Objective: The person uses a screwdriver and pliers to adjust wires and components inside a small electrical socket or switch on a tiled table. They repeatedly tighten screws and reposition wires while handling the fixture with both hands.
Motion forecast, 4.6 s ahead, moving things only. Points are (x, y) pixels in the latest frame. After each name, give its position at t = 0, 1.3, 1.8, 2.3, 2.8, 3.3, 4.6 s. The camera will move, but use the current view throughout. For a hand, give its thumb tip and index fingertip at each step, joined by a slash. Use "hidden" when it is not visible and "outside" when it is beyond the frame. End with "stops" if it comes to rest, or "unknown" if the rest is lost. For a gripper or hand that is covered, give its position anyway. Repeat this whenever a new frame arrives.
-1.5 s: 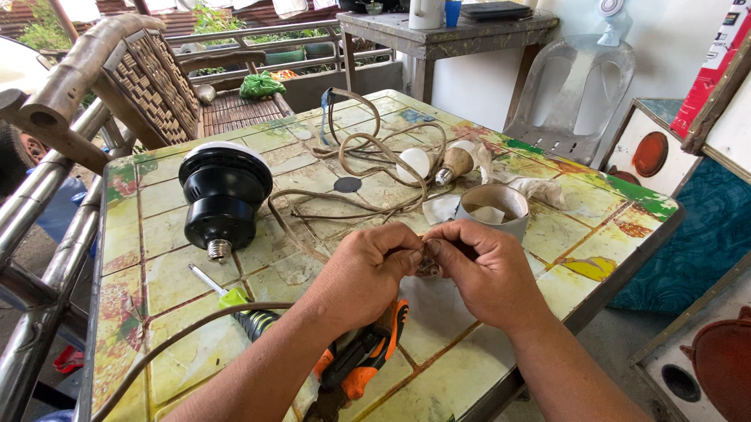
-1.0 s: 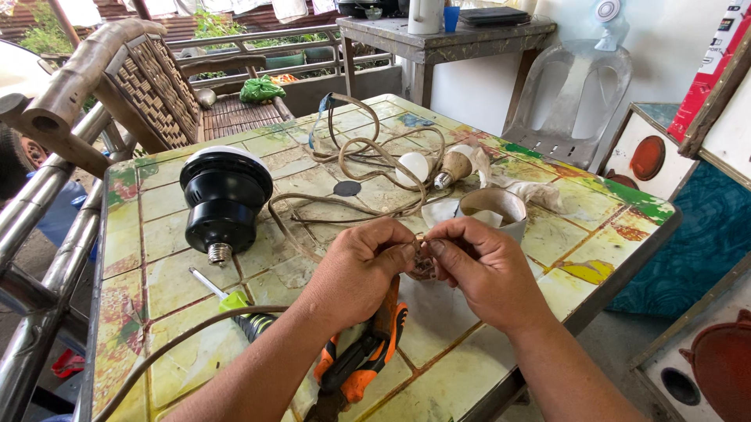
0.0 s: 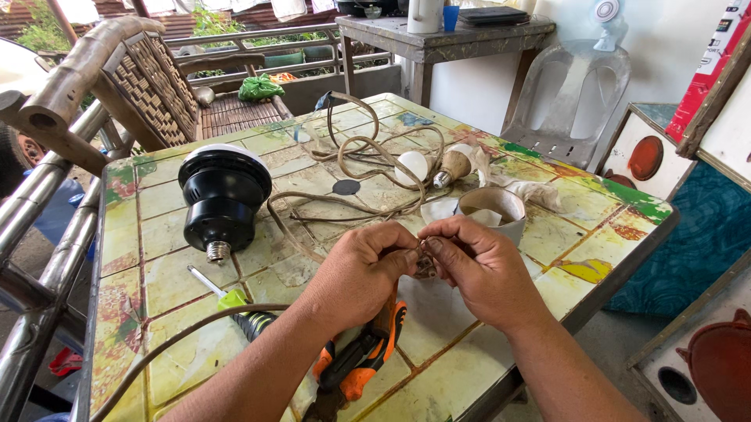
left hand: (412, 258)/(418, 260) (413, 260)/(417, 257) (410, 265)/(411, 268) (412, 256)/(413, 252) (412, 258)/(408, 257) (411, 258)/(411, 256) (397, 263)/(400, 264)
right hand: (432, 245)/(422, 239) (433, 251)/(427, 250) (427, 253)/(421, 256) (427, 250)/(421, 247) (426, 253)/(423, 260) (435, 247)/(425, 253) (418, 259)/(414, 250)

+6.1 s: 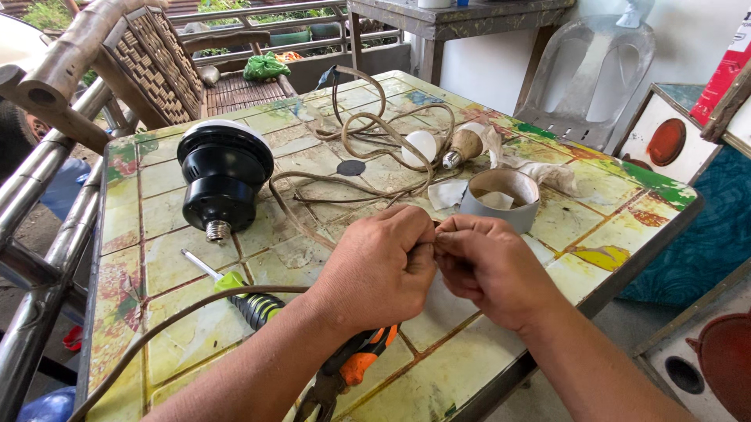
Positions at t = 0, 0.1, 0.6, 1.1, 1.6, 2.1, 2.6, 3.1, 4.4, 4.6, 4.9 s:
left hand: (422, 249)/(417, 248) (427, 247)/(421, 245) (417, 229)/(421, 235) (417, 230)/(421, 235) (426, 242)/(431, 242) (427, 245)/(431, 238) (426, 238)/(431, 238) (427, 242)/(433, 234) (411, 239)/(422, 239) (409, 239)/(421, 238) (416, 234)/(424, 235)
right hand: (445, 235)/(443, 247) (446, 234)/(447, 249) (440, 228)/(432, 226) (437, 228)/(440, 221) (447, 233)/(441, 237) (456, 234)/(447, 239) (447, 236)/(440, 235) (456, 229)/(450, 235) (439, 232)/(429, 222) (437, 236)/(429, 225) (439, 230)/(434, 220)

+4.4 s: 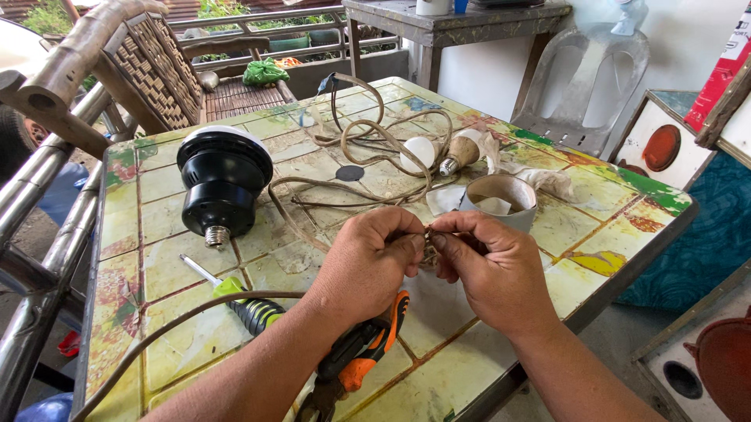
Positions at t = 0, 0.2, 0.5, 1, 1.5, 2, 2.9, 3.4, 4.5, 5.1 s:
left hand: (413, 246)/(423, 247) (410, 247)/(422, 245) (418, 241)/(425, 242) (418, 241)/(424, 245) (423, 237)/(425, 241) (420, 233)/(423, 242) (420, 235)/(420, 247) (425, 237)/(424, 243) (429, 240)/(428, 245) (375, 209)/(383, 200)

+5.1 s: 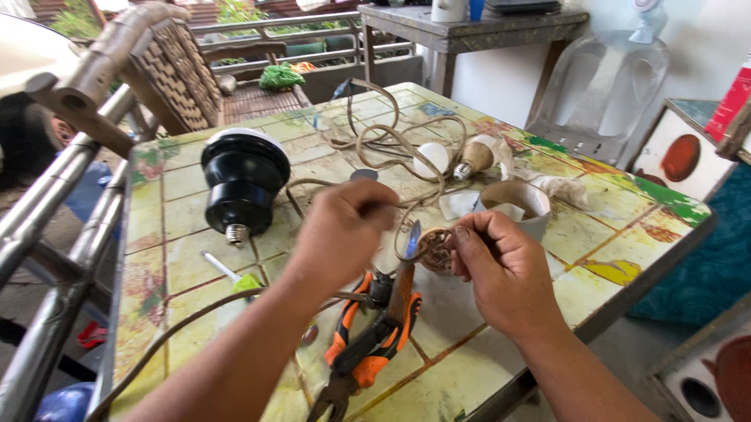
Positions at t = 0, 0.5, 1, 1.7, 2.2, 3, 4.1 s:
tangled beige electrical cord: (383, 164) (391, 175) (389, 169) (390, 163) (384, 140) (391, 140) (392, 143)
left hand: (390, 212)/(398, 203) (333, 215)/(339, 203) (336, 214)/(336, 213) (340, 206)/(360, 187) (398, 193)/(410, 181) (422, 205)/(422, 214) (416, 235)/(412, 238)
right hand: (463, 234)/(455, 239) (456, 243)/(450, 250) (458, 239)/(450, 244) (458, 203)/(449, 212) (439, 188)/(432, 199) (447, 205)/(443, 210) (438, 217)/(426, 221)

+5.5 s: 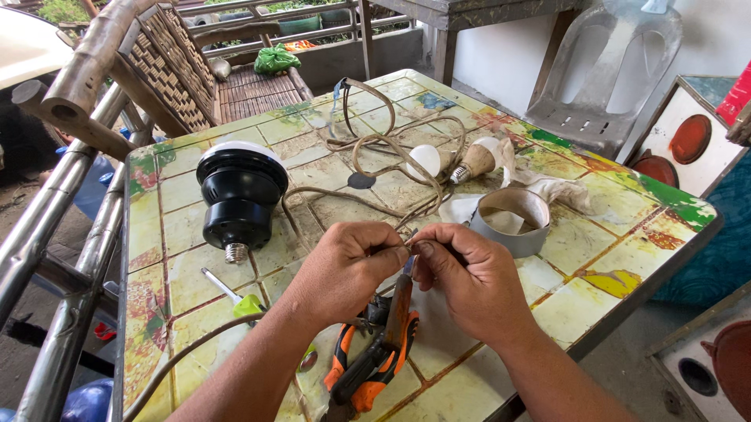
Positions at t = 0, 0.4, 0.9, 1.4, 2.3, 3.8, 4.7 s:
left hand: (404, 255)/(399, 266) (401, 256)/(398, 262) (400, 258)/(398, 261) (401, 253)/(397, 257) (401, 255)/(396, 255) (411, 246)/(409, 238) (408, 249)/(411, 240)
right hand: (423, 248)/(412, 245) (425, 248)/(412, 244) (425, 247)/(415, 244) (428, 246)/(415, 242) (428, 248)/(418, 242) (436, 244)/(428, 238) (433, 247)/(425, 239)

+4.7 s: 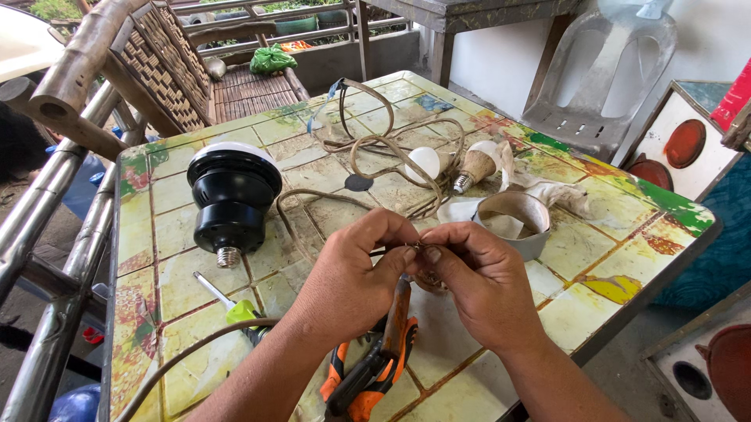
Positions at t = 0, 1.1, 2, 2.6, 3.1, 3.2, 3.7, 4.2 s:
tangled beige electrical cord: (377, 166) (380, 166) (383, 173) (383, 180) (383, 188) stops
green and black screwdriver: (245, 318) (245, 318) (246, 328) (241, 339) (234, 347) stops
left hand: (407, 253)/(411, 244) (406, 257)/(406, 248) (421, 273)/(425, 263) (421, 277)/(429, 268) (417, 278)/(421, 265) (420, 278)/(425, 269) (421, 277)/(432, 268) (410, 266)/(410, 257)
right hand: (433, 251)/(425, 243) (434, 252)/(421, 247) (452, 267)/(456, 243) (456, 265)/(449, 247) (453, 266)/(449, 252) (452, 266)/(445, 255) stops

